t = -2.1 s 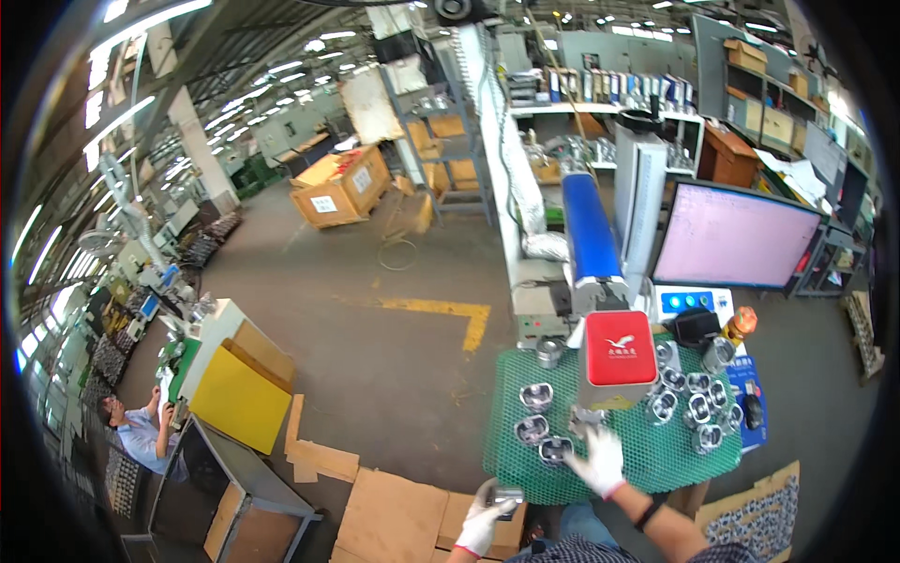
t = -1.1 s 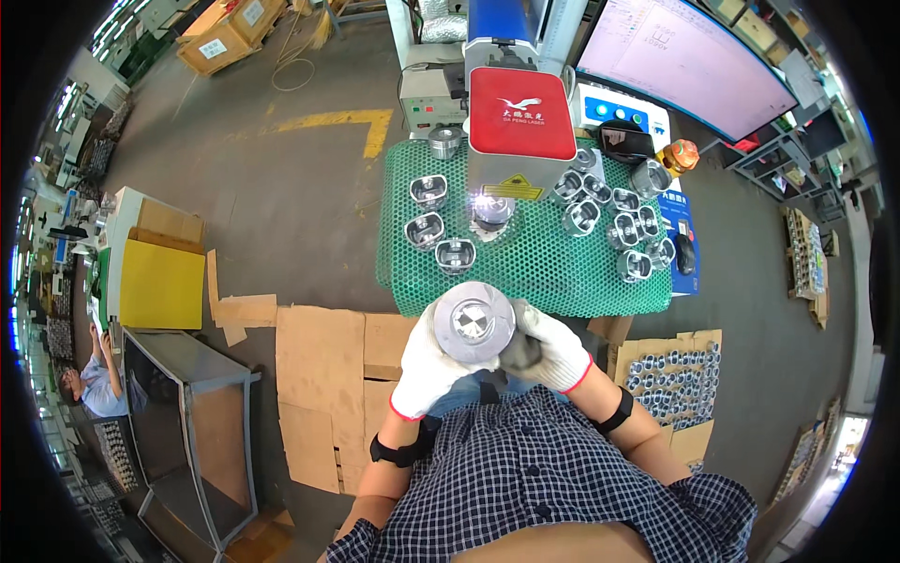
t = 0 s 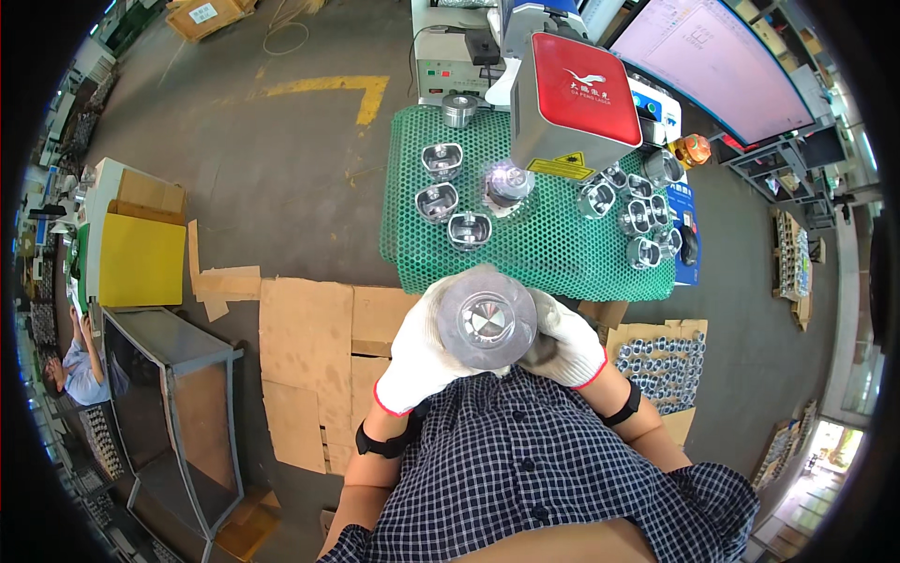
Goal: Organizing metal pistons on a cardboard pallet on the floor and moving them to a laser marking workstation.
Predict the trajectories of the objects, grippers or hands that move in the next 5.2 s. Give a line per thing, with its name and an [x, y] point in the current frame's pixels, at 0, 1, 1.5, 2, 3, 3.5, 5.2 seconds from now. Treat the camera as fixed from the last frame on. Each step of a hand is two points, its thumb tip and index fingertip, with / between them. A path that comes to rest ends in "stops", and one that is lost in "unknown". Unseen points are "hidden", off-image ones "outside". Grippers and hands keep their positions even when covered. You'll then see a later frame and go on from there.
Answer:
silver metal piston: [487, 320] [511, 238] stops
silver metal piston: [508, 184] [508, 184] [508, 184] [508, 184] [446, 261] [421, 293] [488, 281]
silver metal piston: [596, 200] [596, 200] [601, 199] [509, 272] [586, 266] [494, 191] [511, 179]
left hand: [505, 371]/[470, 276] [472, 345]/[455, 305] [473, 343]/[457, 305] [484, 328]/[451, 272] [515, 178]/[509, 169] [436, 305]/[407, 281] [457, 282]/[491, 286]
right hand: [546, 302]/[517, 310] [508, 256]/[506, 252] [584, 226]/[593, 220] [528, 255]/[508, 261] [600, 247]/[575, 249] [492, 210]/[495, 180] [498, 277]/[506, 276]

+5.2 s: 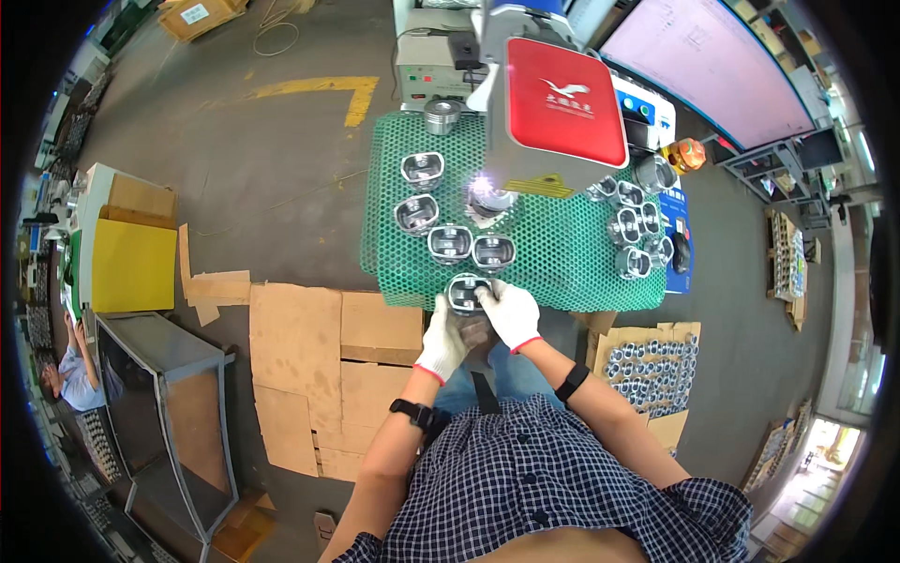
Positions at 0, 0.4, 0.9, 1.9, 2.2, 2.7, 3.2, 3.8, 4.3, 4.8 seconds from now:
silver metal piston: [494, 252] [494, 250] [540, 354] [582, 461] [569, 484] [499, 532] [528, 530] [652, 479] [670, 440] [671, 439]
silver metal piston: [468, 296] [453, 285] [458, 293] [577, 469] [557, 486] [489, 532] [519, 533] [646, 482] [658, 442] [661, 438]
silver metal piston: [450, 243] [450, 243] [447, 253] [580, 448] [580, 476] [506, 527] [532, 524] [651, 469] [665, 430] [670, 427]
pair of silver pistons: [419, 193] [419, 193] [419, 193] [404, 212] [420, 313] [520, 419] [590, 468] [642, 454] [617, 444] [630, 444]
left hand: [438, 294]/[474, 298] [426, 283]/[455, 294] [401, 263]/[391, 245] [418, 222]/[419, 216] [422, 308]/[418, 303] [520, 419]/[523, 413] [588, 470]/[591, 465] [637, 460]/[638, 456] [613, 451]/[616, 445] [626, 452]/[627, 451]
right hand: [480, 290]/[488, 288] [466, 288]/[472, 243] [468, 286]/[462, 264] [571, 464]/[582, 451] [558, 487]/[559, 481] [493, 530]/[495, 530] [529, 527]/[523, 528] [648, 478]/[647, 475] [662, 438]/[663, 434] [666, 431]/[669, 429]

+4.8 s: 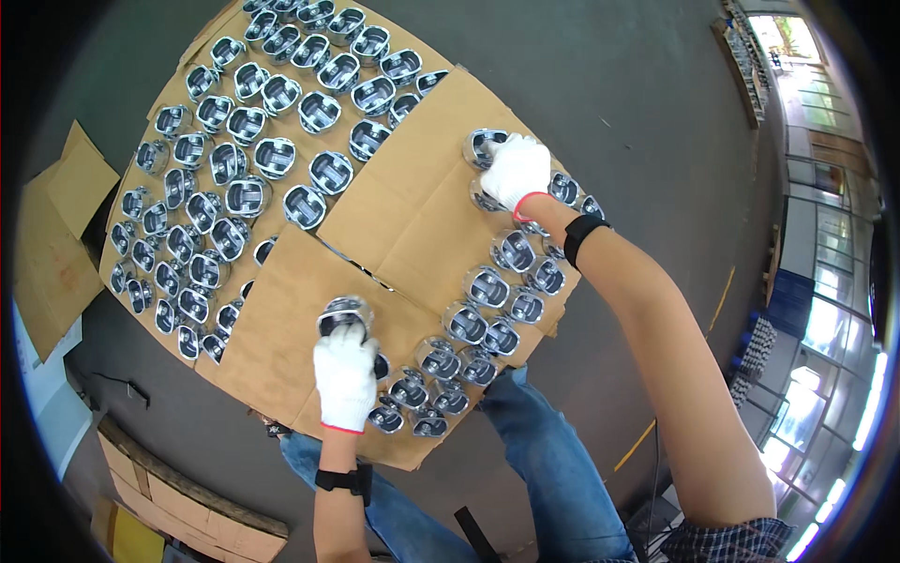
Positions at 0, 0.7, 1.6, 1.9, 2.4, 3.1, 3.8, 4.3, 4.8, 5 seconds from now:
silver metal piston: [488, 194] [475, 227] [480, 228] [480, 228] hidden hidden hidden hidden hidden hidden
silver metal piston: [487, 148] [504, 188] [504, 188] [504, 188] hidden hidden hidden hidden hidden hidden
pair of silver pistons: [354, 335] [431, 286] [442, 281] [442, 281] hidden hidden hidden hidden hidden hidden
left hand: [370, 359]/[370, 352] [444, 303]/[447, 285] [252, 511]/[247, 500] [215, 505]/[212, 491] [269, 559]/[261, 541] outside [222, 560]/[220, 554] outside [132, 540]/[132, 535] unknown
right hand: [486, 168]/[496, 153] [492, 253]/[495, 251] outside/[553, 561] outside/[401, 549] [478, 519]/[481, 505] [268, 464]/[272, 462] unknown

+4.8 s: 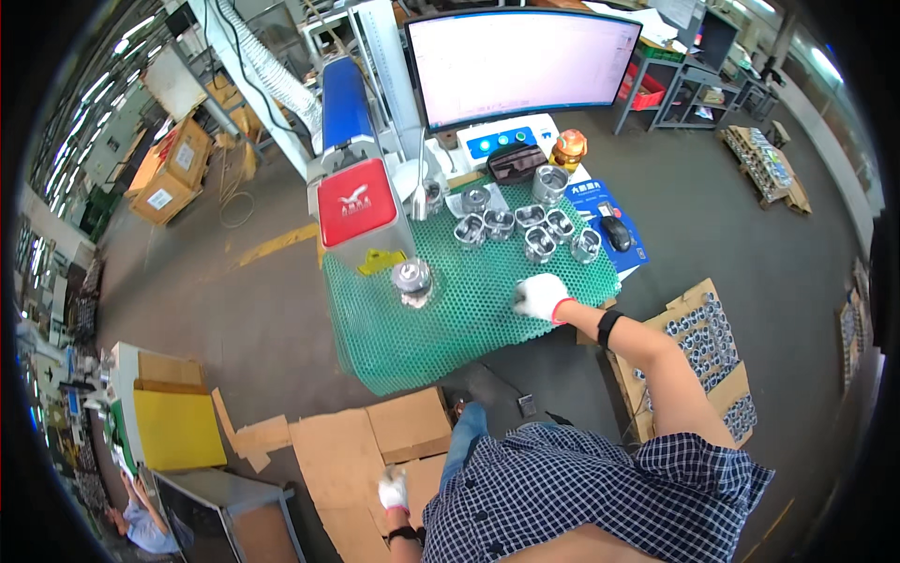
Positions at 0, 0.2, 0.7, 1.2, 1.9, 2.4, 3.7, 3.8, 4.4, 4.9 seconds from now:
silver metal piston: [412, 279] [412, 279] [412, 279] [412, 279] [412, 279] [412, 279] [374, 285] [379, 283] [380, 440] [395, 433]
silver metal piston: [523, 297] [479, 269] stops
silver metal piston: [585, 245] [585, 245] [583, 245] [555, 275] [523, 288] [481, 315] [447, 317] [441, 302] [401, 285] hidden
left hand: [404, 481]/[394, 477] [394, 383]/[367, 357] [425, 370]/[386, 332] [427, 367]/[385, 335] [429, 355]/[394, 322] [433, 373]/[400, 335] [395, 282]/[387, 275] [398, 288]/[381, 278] [400, 443]/[375, 435] [412, 439]/[385, 425]
right hand: [510, 304]/[512, 301] [481, 280]/[482, 282] [578, 267]/[584, 250] [543, 300]/[550, 296] [518, 310]/[527, 305] [483, 303]/[482, 311] [452, 317]/[451, 308] [440, 315]/[440, 300] [415, 300]/[405, 268] [400, 289]/[398, 273]

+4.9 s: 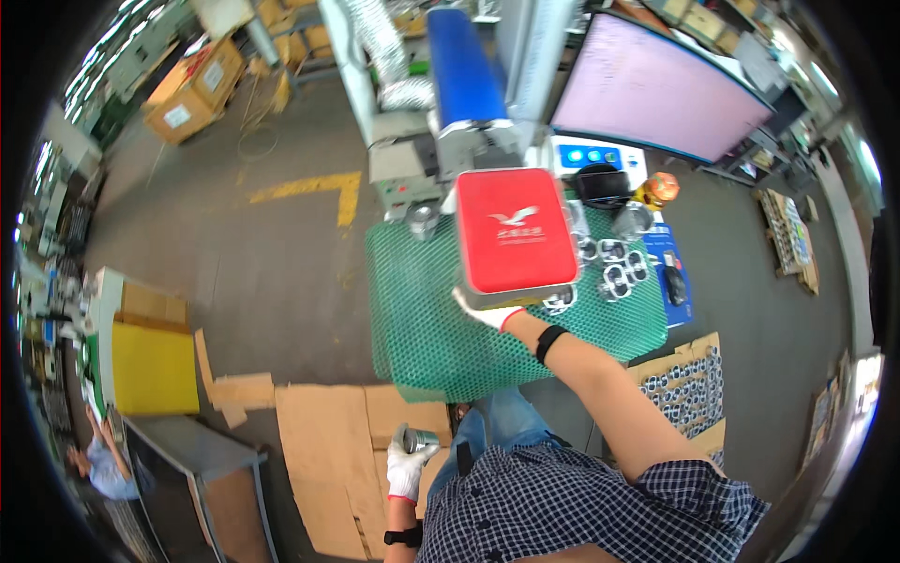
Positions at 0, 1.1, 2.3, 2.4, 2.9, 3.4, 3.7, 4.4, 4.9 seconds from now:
silver metal piston: [418, 441] [502, 411] [401, 284] [385, 319] [410, 443] [426, 439] [430, 442] [433, 453] [407, 385]
left hand: [432, 447]/[402, 425] [522, 449]/[471, 365] [437, 462]/[398, 444] [440, 461]/[401, 446] [465, 452]/[396, 415] [475, 458]/[408, 415] [481, 461]/[408, 417] unknown
right hand: [458, 293]/[459, 275] [538, 391]/[504, 389] [406, 286]/[411, 287] [382, 313]/[391, 320] [426, 393]/[399, 408] [448, 393]/[419, 405] [455, 397]/[424, 405] [464, 407]/[433, 418] [408, 356]/[405, 374]

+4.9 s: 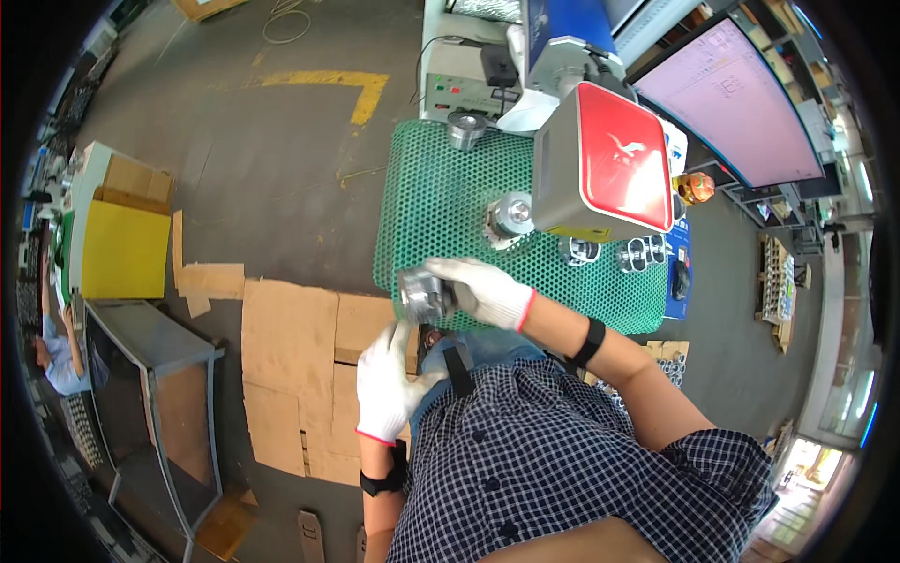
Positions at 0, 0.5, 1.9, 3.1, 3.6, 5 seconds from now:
silver metal piston: [426, 294] [453, 168] stops
silver metal piston: [579, 249] hidden [432, 322] [492, 219] [494, 216] [527, 232]
silver metal piston: [512, 217] [512, 217] [512, 217] [387, 348] [399, 370] [493, 357]
left hand: [439, 370]/[407, 323] [442, 370]/[415, 333] [458, 340]/[398, 298] [400, 353]/[371, 332] [414, 378]/[384, 353] [493, 392]/[472, 307]
right hand: [429, 262]/[418, 282] [424, 247]/[427, 217] [478, 283]/[444, 293] [508, 219]/[495, 202] [479, 229]/[488, 201] [545, 345]/[505, 333]

